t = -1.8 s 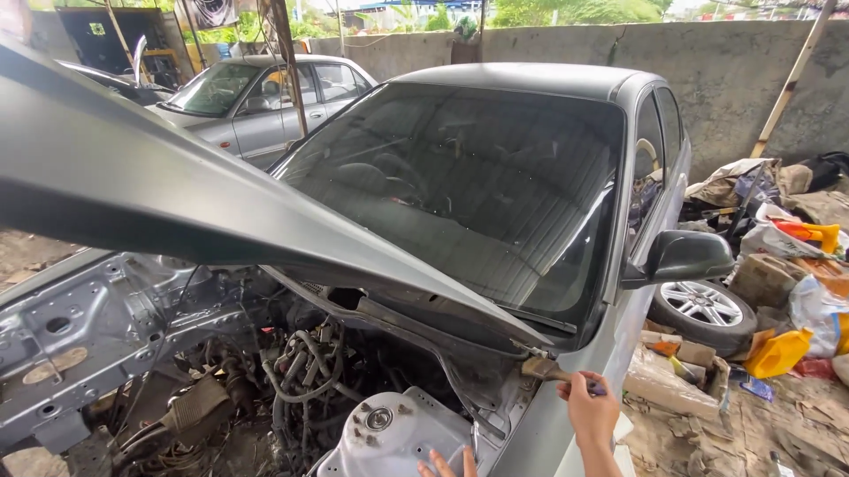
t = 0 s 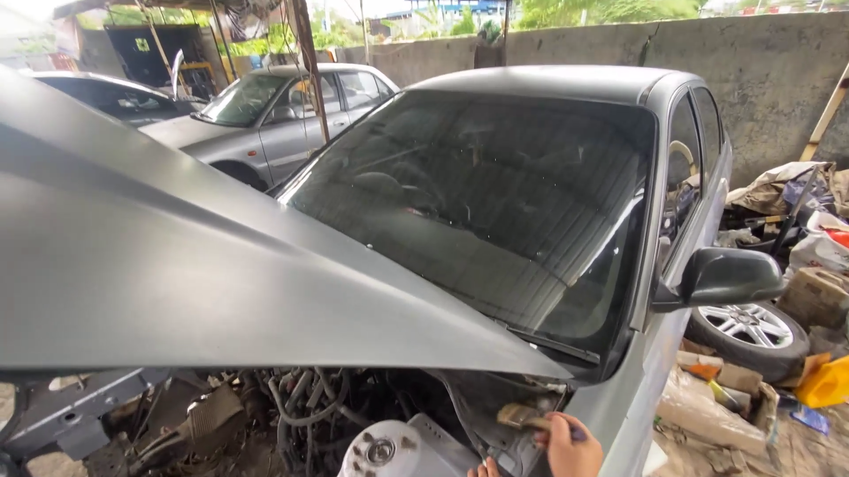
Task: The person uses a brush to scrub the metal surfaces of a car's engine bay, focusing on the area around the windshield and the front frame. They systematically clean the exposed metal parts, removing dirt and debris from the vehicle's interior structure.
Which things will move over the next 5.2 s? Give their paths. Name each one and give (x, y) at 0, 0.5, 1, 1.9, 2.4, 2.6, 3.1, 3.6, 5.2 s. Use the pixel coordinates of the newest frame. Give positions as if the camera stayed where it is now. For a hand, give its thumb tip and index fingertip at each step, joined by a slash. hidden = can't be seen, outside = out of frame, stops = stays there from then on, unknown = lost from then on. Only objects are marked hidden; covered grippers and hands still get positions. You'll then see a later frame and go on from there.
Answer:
wooden paintbrush with purple tip: (537, 421) (558, 409) (544, 420) (533, 415) (515, 427) (533, 422) (529, 411) (539, 417) (494, 409)
right hand: (557, 421)/(545, 416) (585, 405)/(564, 409) (548, 417)/(546, 413) (542, 410)/(531, 410) (504, 427)/(508, 428) (529, 424)/(524, 414) (523, 409)/(524, 406) (516, 409)/(516, 405) (480, 415)/(498, 412)

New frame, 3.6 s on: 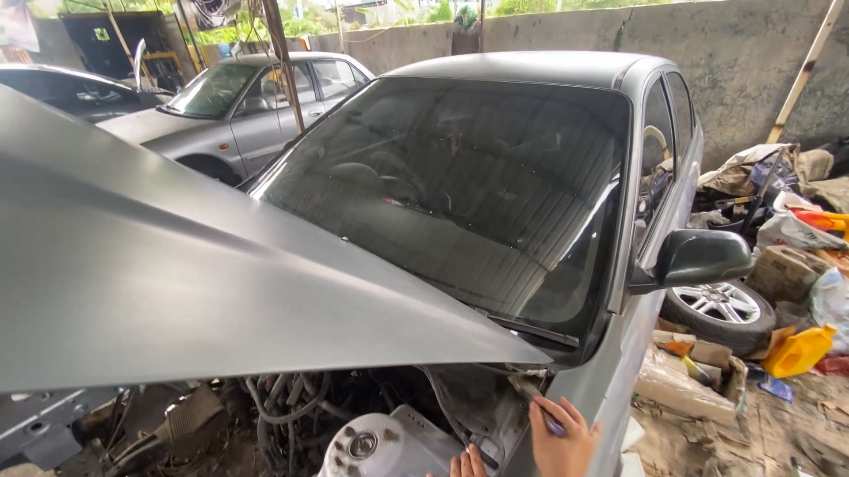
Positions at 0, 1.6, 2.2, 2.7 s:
wooden paintbrush with purple tip: (536, 403) (491, 398) (478, 421) (458, 434)
left hand: (483, 454)/(465, 439) outside/(463, 454) outside/(459, 460) outside
right hand: (512, 396)/(512, 392) (477, 404)/(496, 400) (467, 387)/(487, 402) (449, 412)/(467, 425)

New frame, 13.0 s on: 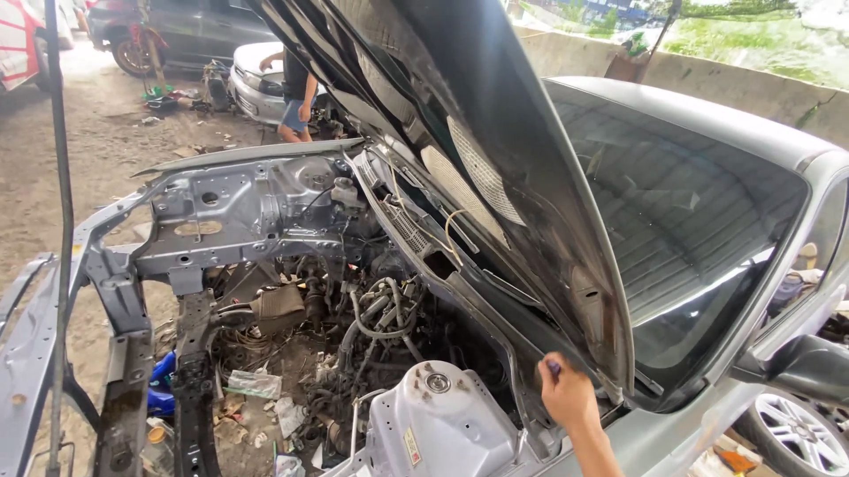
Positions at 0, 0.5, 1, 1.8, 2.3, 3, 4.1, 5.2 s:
wooden paintbrush with purple tip: (552, 371) (582, 408) (579, 420) (501, 442) outside (408, 467) (494, 422) (513, 426)
right hand: (544, 366)/(544, 369) (588, 410)/(584, 407) (594, 416)/(595, 416) (504, 411)/(519, 437) (446, 461)/outside outside outside outside

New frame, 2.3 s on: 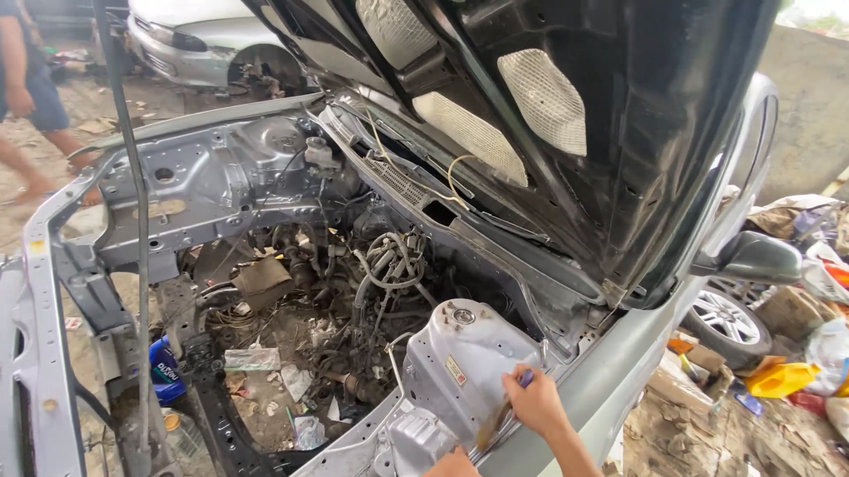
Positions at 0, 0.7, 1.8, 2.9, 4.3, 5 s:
wooden paintbrush with purple tip: (505, 408) (474, 388) (535, 339) (551, 339) (482, 408) outside
left hand: (461, 452)/(456, 453) (483, 392)/(489, 372) (541, 357)/(536, 352) (561, 343)/(560, 345) (492, 418)/(495, 420) outside
right hand: (506, 376)/(514, 393) (506, 420)/(525, 401) (536, 403)/(535, 412) (538, 410)/(535, 410) (527, 428)/(523, 431) (494, 456)/(489, 449)

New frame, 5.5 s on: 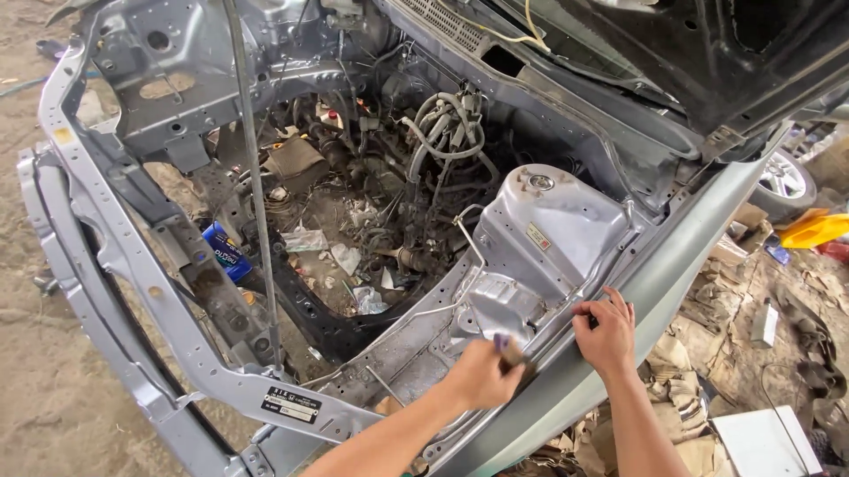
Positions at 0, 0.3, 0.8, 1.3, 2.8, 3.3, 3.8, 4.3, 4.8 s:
wooden paintbrush with purple tip: (512, 355) (449, 336) (401, 409) (409, 423) (591, 219) (607, 216) (557, 229) (633, 192) (636, 191)
left hand: (520, 369)/(514, 376) (457, 351)/(463, 350) (401, 430)/(389, 425) (409, 437)/(403, 439) (604, 222)/(597, 229) (619, 243)/(609, 235) (566, 229)/(563, 229) (641, 190)/(635, 195) (647, 194)/(634, 197)
right hand: (581, 316)/(572, 316) (525, 356)/(508, 337) (523, 359)/(511, 355) (490, 401)/(490, 404) unknown

